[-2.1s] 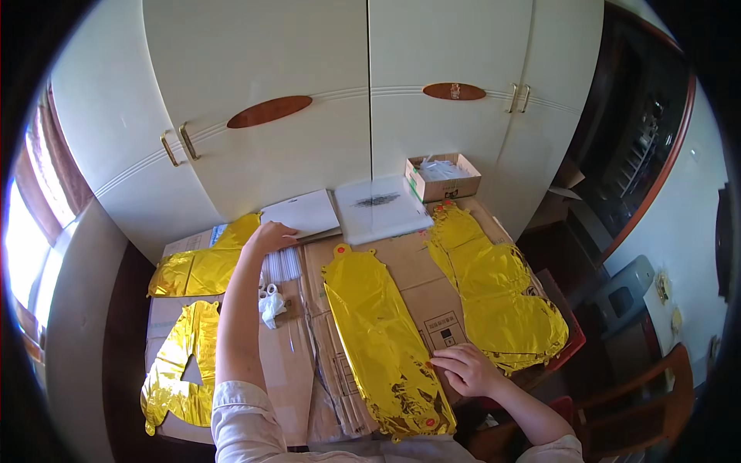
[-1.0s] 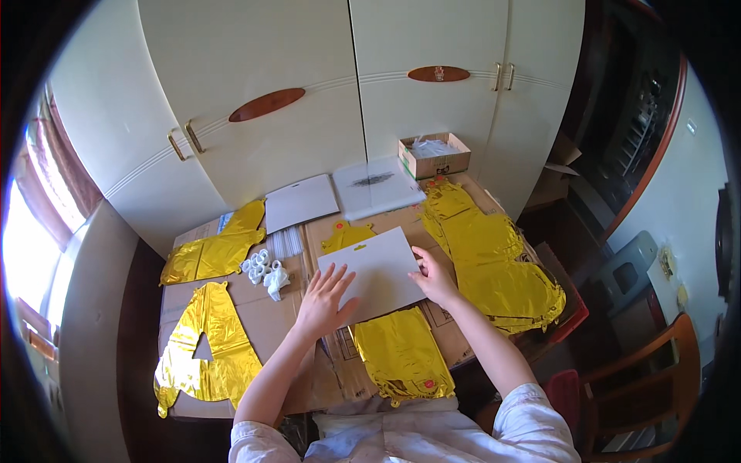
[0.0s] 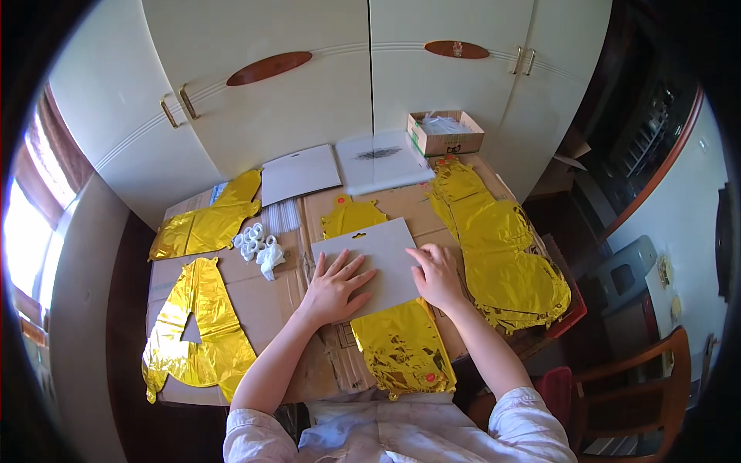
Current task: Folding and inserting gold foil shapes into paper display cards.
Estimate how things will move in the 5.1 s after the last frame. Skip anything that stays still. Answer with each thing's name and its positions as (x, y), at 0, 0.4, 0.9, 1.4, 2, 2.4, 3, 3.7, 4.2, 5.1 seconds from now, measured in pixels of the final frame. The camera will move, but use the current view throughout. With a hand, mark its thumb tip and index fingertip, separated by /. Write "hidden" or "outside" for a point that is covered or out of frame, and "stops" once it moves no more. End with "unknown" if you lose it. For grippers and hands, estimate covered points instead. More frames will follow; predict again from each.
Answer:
long folded gold foil balloons: (388, 319) (388, 319) (388, 319) (388, 319) (388, 319) (388, 319) (388, 319) (388, 319) (394, 333) (377, 271)
left hand: (367, 294)/(373, 270) (370, 296)/(383, 277) (372, 300)/(384, 278) (373, 298)/(388, 280) (375, 299)/(388, 280) (374, 299)/(387, 280) (353, 302)/(402, 281) (352, 297)/(408, 285) (353, 299)/(408, 287) (376, 272)/(383, 267)
right hand: (416, 268)/(410, 250) (406, 277)/(396, 269) (396, 289)/(395, 268) (438, 310)/(426, 299) (425, 322)/(415, 309) (424, 316)/(413, 300) (423, 313)/(409, 299) (468, 370)/(442, 347) (435, 339)/(425, 333) (404, 287)/(410, 275)

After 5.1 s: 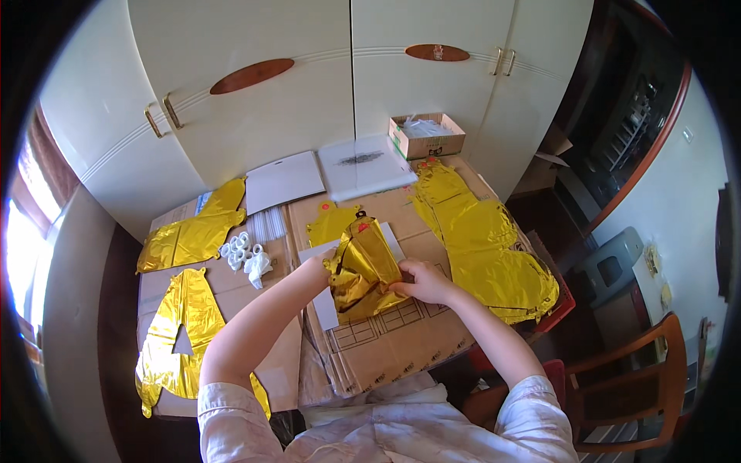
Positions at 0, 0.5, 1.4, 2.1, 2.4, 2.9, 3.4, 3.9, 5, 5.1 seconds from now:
left hand: (363, 275)/(370, 270) (338, 287)/(347, 270) (341, 309)/(330, 312) (408, 348)/(404, 309) (397, 343)/(393, 297) unknown
right hand: (392, 290)/(398, 277) (383, 285)/(392, 270) (382, 281)/(395, 271) (381, 282)/(392, 257) (381, 282)/(391, 255) (381, 278)/(375, 247) (370, 250)/(364, 227) (402, 305)/(394, 248) (391, 272)/(386, 242) (391, 271)/(386, 242)

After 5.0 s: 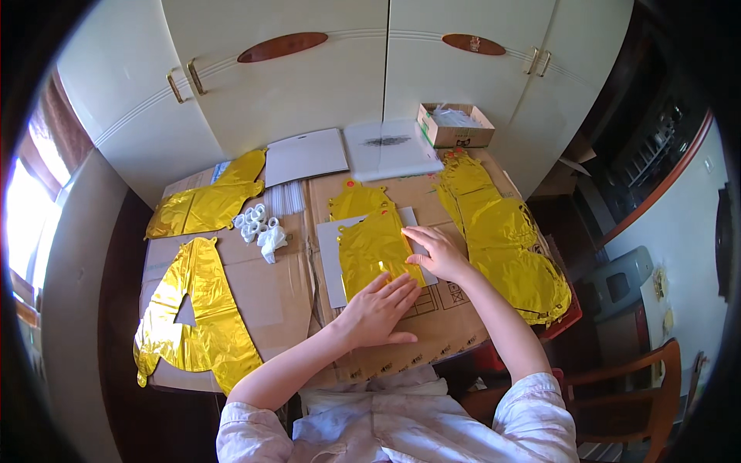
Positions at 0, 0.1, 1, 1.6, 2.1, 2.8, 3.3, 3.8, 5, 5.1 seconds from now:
FALL display card with gray back: (374, 255) (374, 255) (374, 255) (370, 255) (384, 299) (388, 279) (458, 227) (457, 239) (451, 260) (451, 260)
long folded gold foil balloons: (376, 250) (376, 250) (374, 249) (372, 245) (386, 288) (387, 307) (381, 293) (382, 299) stops
left hand: (417, 340)/(418, 286) (418, 336)/(421, 283) (413, 330)/(412, 277) (413, 330)/(411, 278) (421, 378)/(428, 327) (416, 398)/(424, 348) (413, 399)/(422, 348) (417, 401)/(427, 349) (387, 399)/(381, 361) (386, 400)/(380, 360)
right hand: (407, 259)/(405, 229) (407, 259)/(405, 229) (411, 265)/(403, 250) (401, 216)/(399, 195) (420, 263)/(419, 235) (433, 237)/(431, 232) (510, 215)/(509, 208) (531, 250)/(532, 229) (477, 323)/(469, 313) (421, 354)/(415, 338)

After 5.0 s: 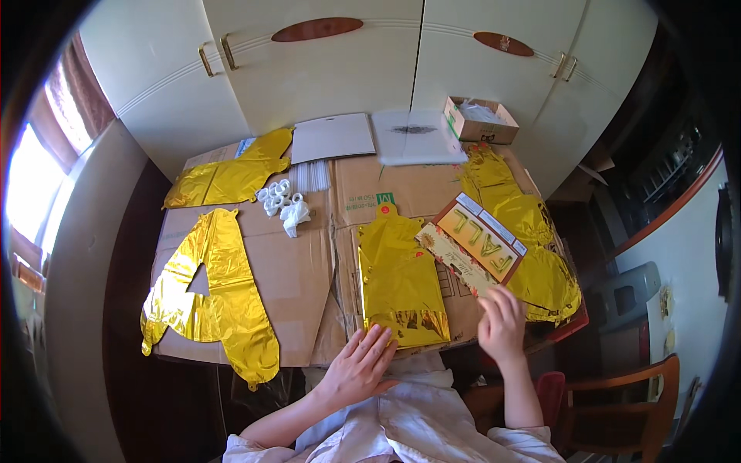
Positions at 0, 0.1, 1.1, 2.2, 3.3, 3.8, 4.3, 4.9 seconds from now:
left hand: (396, 382)/(394, 342) (394, 383)/(393, 341) (376, 353)/(374, 310) (362, 313)/(365, 259) (353, 331)/(361, 283) (353, 334)/(361, 283) (352, 334)/(361, 294) (358, 347)/(365, 307)
right hand: (491, 312)/(485, 301) (435, 337)/(431, 321) (387, 315)/(385, 285) (388, 316)/(386, 282) unknown

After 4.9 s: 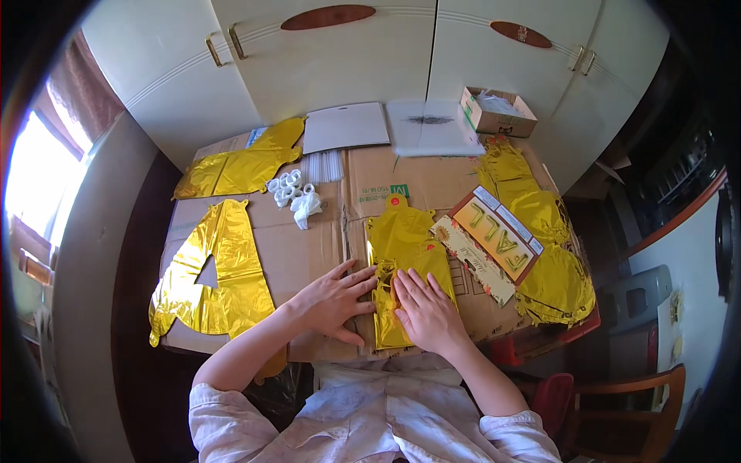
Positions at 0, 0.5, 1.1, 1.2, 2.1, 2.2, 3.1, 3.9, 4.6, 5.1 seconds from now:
FALL display card with gray back: (486, 243) (486, 243) (486, 243) (486, 243) (486, 243) (486, 243) (486, 243) (486, 243) (491, 251) (487, 272)
left hand: (367, 343)/(375, 303) (364, 345)/(373, 304) (368, 327)/(369, 275) (368, 324)/(370, 270) (360, 346)/(371, 290) (359, 350)/(373, 302) (367, 321)/(367, 262) (409, 351)/(409, 307) (417, 375)/(416, 333) (416, 374)/(417, 333)

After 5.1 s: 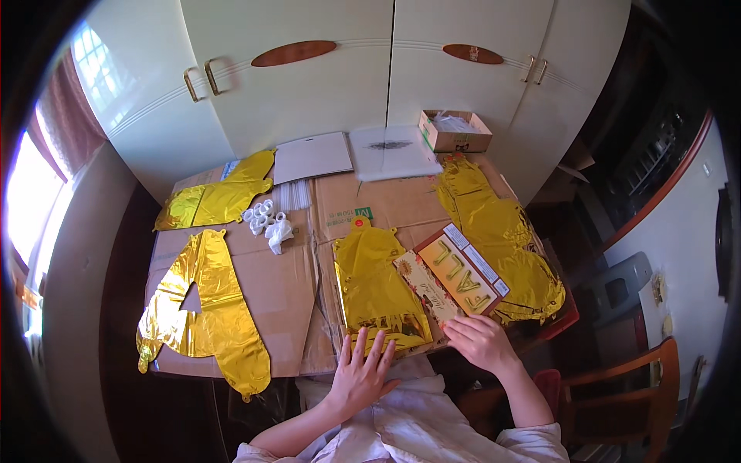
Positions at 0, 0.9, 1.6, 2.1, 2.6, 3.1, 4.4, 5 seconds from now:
FALL display card with gray back: (452, 280) (389, 349) (381, 325) (381, 320) stops
long folded gold foil balloons: (377, 291) (377, 291) (377, 291) (377, 291) (377, 291) (373, 252) (373, 296) (373, 298)
left hand: (396, 382)/(392, 343) (348, 379)/(361, 368) (337, 351)/(352, 336) (333, 345)/(348, 328) (390, 369)/(403, 329) (388, 366)/(402, 329) stops
right hand: (451, 343)/(451, 326) (448, 377)/(449, 375) (406, 317)/(403, 295) (402, 313)/(399, 290) (401, 305)/(398, 288) (388, 244)/(402, 222) (400, 293)/(395, 280) (404, 305)/(391, 294)

